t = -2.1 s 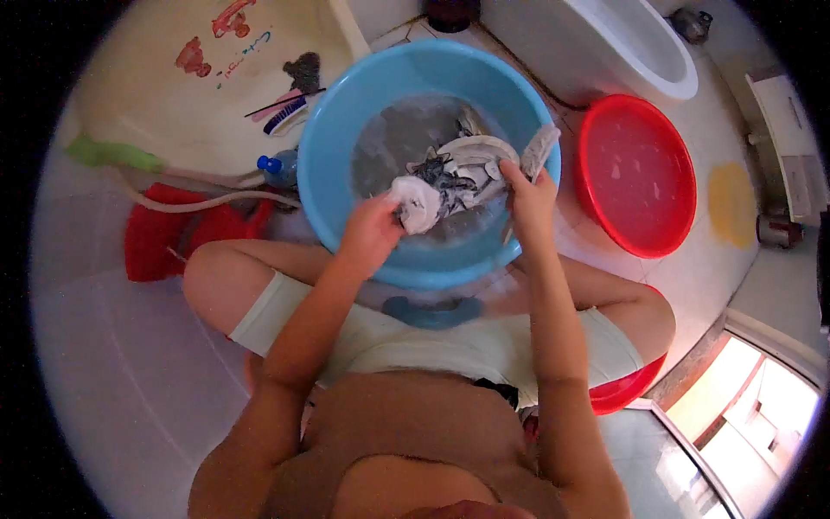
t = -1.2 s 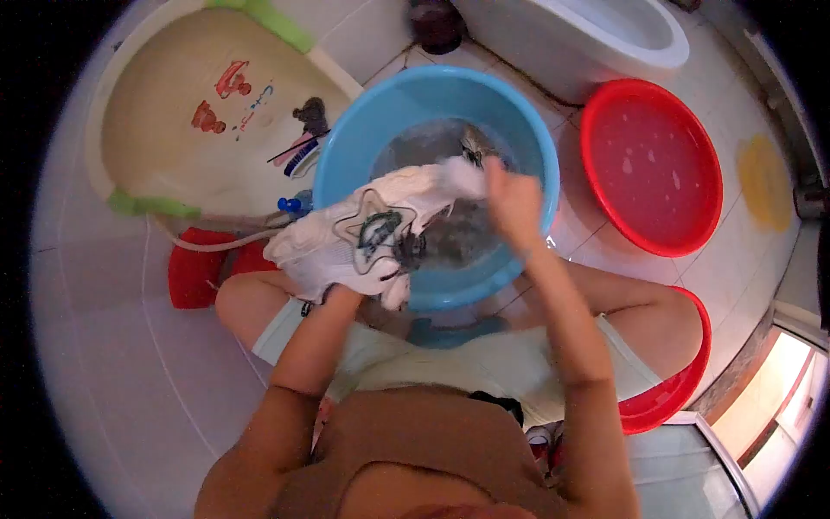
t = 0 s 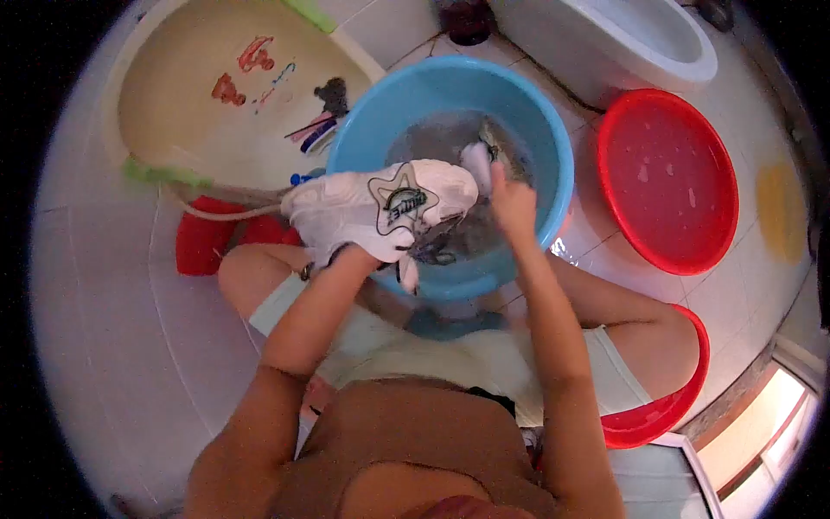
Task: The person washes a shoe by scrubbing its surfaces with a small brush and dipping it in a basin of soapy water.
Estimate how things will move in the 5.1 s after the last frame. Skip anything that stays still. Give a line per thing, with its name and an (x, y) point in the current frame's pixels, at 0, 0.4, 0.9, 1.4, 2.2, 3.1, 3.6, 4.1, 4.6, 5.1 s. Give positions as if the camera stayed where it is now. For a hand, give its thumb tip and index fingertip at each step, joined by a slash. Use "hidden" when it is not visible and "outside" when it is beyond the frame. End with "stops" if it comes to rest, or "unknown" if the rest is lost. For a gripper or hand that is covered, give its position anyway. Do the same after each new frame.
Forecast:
white sneaker with star logo and dark laces: (379, 210) (408, 191) (398, 188) (397, 181) (366, 174) (366, 183) (375, 191) (375, 182) (383, 198) (375, 183)
small white scrub brush: (484, 173) (487, 240) (460, 204) (455, 202) (382, 194) (378, 173) (380, 132) (390, 176) (391, 118) (389, 152)
left hand: (408, 219)/(415, 198) (399, 206)/(415, 194) (393, 182)/(391, 173) (389, 188)/(368, 159) (370, 177)/(348, 146) (372, 183)/(347, 151) (380, 183)/(354, 152) (380, 186)/(359, 152) (389, 207)/(370, 172) (391, 165)/(363, 161)
right hand: (491, 167)/(493, 195) (464, 202)/(445, 202) (433, 235)/(455, 172) (441, 215)/(465, 171) (404, 212)/(379, 185) (388, 183)/(382, 157) (377, 145)/(381, 118) (394, 193)/(395, 167) (386, 129)/(399, 103) (397, 173)/(392, 140)

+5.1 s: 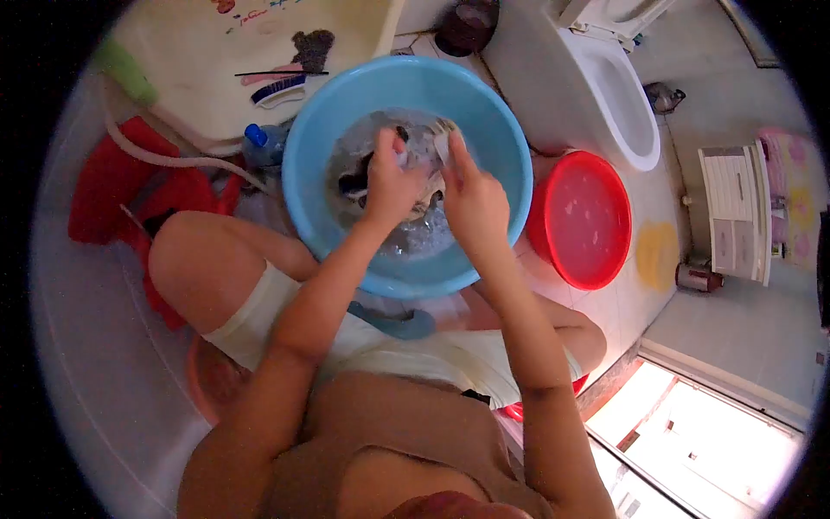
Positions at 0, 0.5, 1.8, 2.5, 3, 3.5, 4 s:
white sneaker with star logo and dark laces: (402, 175) (406, 184) (399, 153) (437, 212) (450, 213) (471, 239) (449, 204)
small white scrub brush: (445, 153) (456, 160) (440, 191) (477, 138) (508, 132) (550, 213) (541, 190)
left hand: (427, 163)/(397, 147) (429, 187)/(411, 171) (405, 170)/(406, 163) (440, 232)/(438, 203) (456, 265)/(442, 228) (424, 254)/(426, 229) (422, 178)/(446, 176)
right hand: (448, 177)/(452, 144) (464, 175)/(463, 151) (443, 213)/(449, 180) (471, 148)/(481, 126) (499, 137)/(512, 124) (526, 226)/(521, 187) (540, 202)/(520, 191)

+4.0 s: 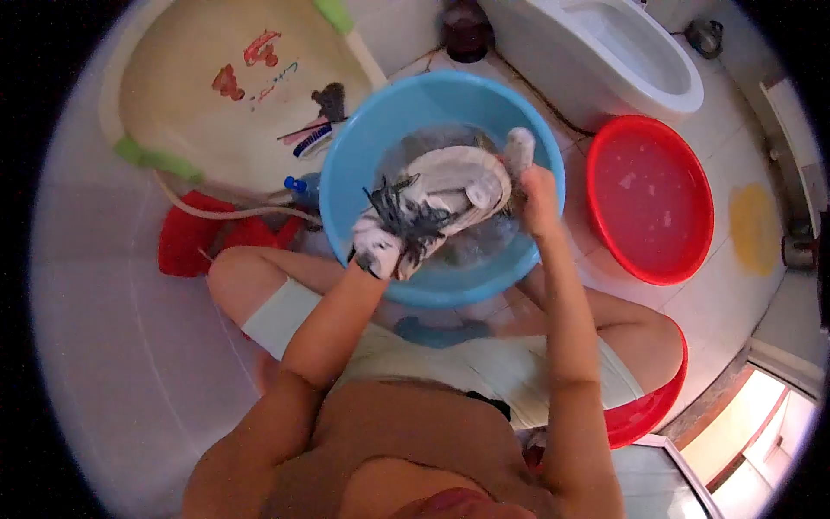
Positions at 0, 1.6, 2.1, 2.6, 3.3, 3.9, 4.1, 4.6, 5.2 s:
white sneaker with star logo and dark laces: (432, 205) (400, 197) (389, 204) (379, 208) (382, 208) (382, 194) (390, 193) (396, 210) (400, 209)
small white scrub brush: (520, 161) (466, 157) (445, 172) (433, 165) (467, 164) (483, 212) (440, 202) (383, 160) (416, 179)
left hand: (391, 187)/(423, 178) (365, 181)/(391, 161) (377, 198)/(384, 178) (388, 200)/(391, 173) (407, 238)/(411, 225) (385, 216)/(396, 190) (385, 209)/(389, 178) (390, 207)/(391, 191) (384, 202)/(395, 189)
right hand: (514, 174)/(502, 170) (469, 156)/(474, 179) (448, 164)/(460, 187) (436, 166)/(452, 189) (470, 154)/(485, 175) (460, 225)/(476, 205) (436, 213)/(443, 175) (381, 177)/(384, 159) (397, 188)/(412, 178)

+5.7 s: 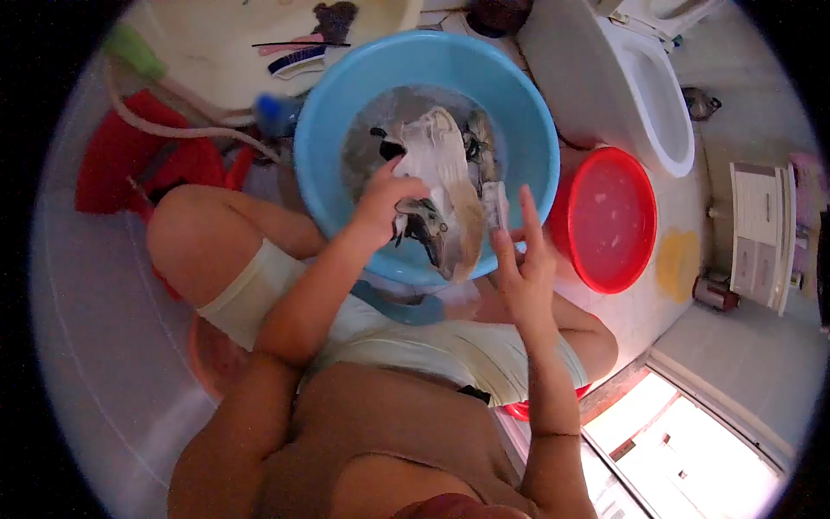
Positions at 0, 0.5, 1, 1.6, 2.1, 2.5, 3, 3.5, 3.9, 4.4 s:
white sneaker with star logo and dark laces: (437, 188) (427, 171) (429, 174) (434, 187) (436, 192) (439, 171) (424, 180) (425, 189) (455, 183) (429, 196)
small white scrub brush: (497, 218) (443, 185) (428, 135) (446, 132) (460, 162) (499, 151) (456, 140) (467, 155) (536, 166) (493, 208)
left hand: (422, 185)/(428, 160) (417, 175)/(420, 145) (428, 190)/(428, 147) (436, 183)/(437, 154) (445, 208)/(444, 183) (456, 194)/(459, 173) (448, 204)/(447, 201) (445, 212)/(447, 210) (450, 210)/(455, 199) (421, 158)/(440, 171)
right hand: (488, 239)/(502, 203) (445, 203)/(447, 179) (435, 173)/(441, 147) (447, 158)/(453, 133) (463, 174)/(468, 150) (501, 173)/(502, 143) (463, 166)/(464, 143) (475, 172)/(469, 156) (521, 161)/(520, 158) (467, 218)/(484, 193)

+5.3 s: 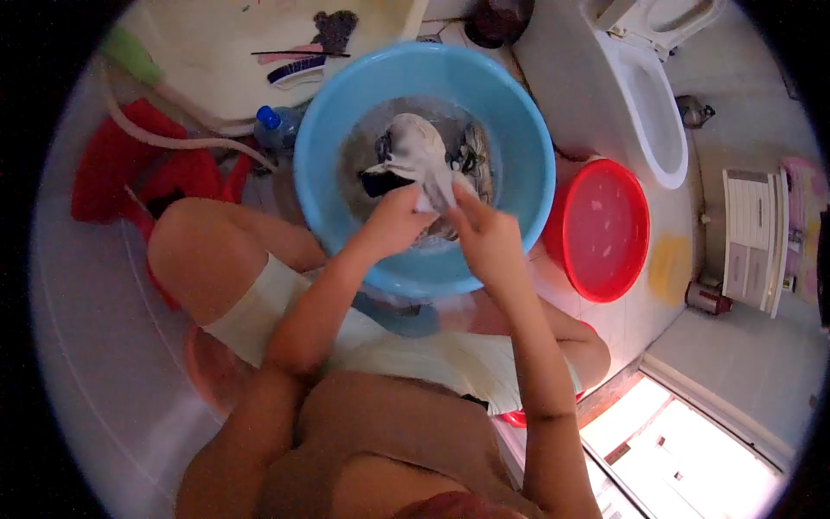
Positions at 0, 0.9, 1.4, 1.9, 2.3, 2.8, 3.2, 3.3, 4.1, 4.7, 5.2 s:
white sneaker with star logo and dark laces: (418, 169) (443, 185) (442, 189) (423, 179) (428, 202) (418, 183) (419, 185) (424, 193) (429, 203) (428, 194) (439, 214)
small white scrub brush: (447, 192) (475, 246) (475, 163) (436, 190) (457, 166) (440, 211) (438, 209) (452, 186) (457, 176) (460, 198) (477, 173)
left hand: (434, 215)/(433, 201) (432, 197)/(443, 186) (433, 208)/(445, 179) (423, 211)/(433, 186) (413, 218)/(429, 186) (404, 211)/(422, 174) (406, 214)/(423, 183) (407, 215)/(426, 185) (417, 222)/(431, 202) (414, 219)/(432, 185) (428, 235)/(445, 208)
right hand: (454, 203)/(458, 179) (475, 222)/(460, 225) (463, 195)/(471, 168) (441, 202)/(448, 177) (448, 199)/(456, 172) (444, 224)/(448, 198) (446, 230)/(449, 203) (455, 214)/(459, 188) (456, 202)/(460, 176) (462, 224)/(467, 198) (477, 203)/(484, 178)

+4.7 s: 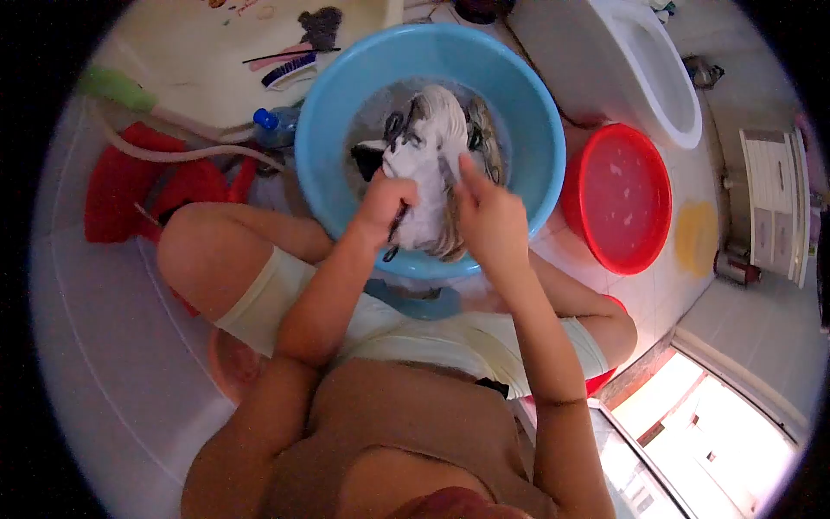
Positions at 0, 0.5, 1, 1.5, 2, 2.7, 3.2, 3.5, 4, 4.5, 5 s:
white sneaker with star logo and dark laces: (425, 169) (440, 188) (450, 178) (453, 178) (457, 178) (454, 173) (444, 186) (451, 192) (448, 195) (445, 199) (442, 193)
small white scrub brush: (458, 167) (473, 141) (460, 177) (506, 206) (487, 217) (466, 201) (485, 205) (491, 220) (468, 211) (469, 202) (466, 187)
left hand: (413, 195)/(430, 160) (431, 211)/(447, 182) (449, 216)/(461, 168) (456, 202)/(461, 170) (461, 226)/(457, 182) (450, 231)/(454, 176) (461, 210)/(448, 182) (449, 232)/(446, 198) (444, 233)/(433, 201) (438, 239)/(432, 201) (435, 236)/(426, 203)
right hand: (463, 195)/(465, 168) (476, 172)/(482, 145) (467, 197)/(469, 162) (487, 209)/(489, 197) (487, 230)/(502, 195) (471, 232)/(481, 196) (460, 220)/(464, 199) (503, 211)/(494, 226) (490, 199)/(483, 221) (491, 190)/(488, 212) (495, 179)/(486, 202)

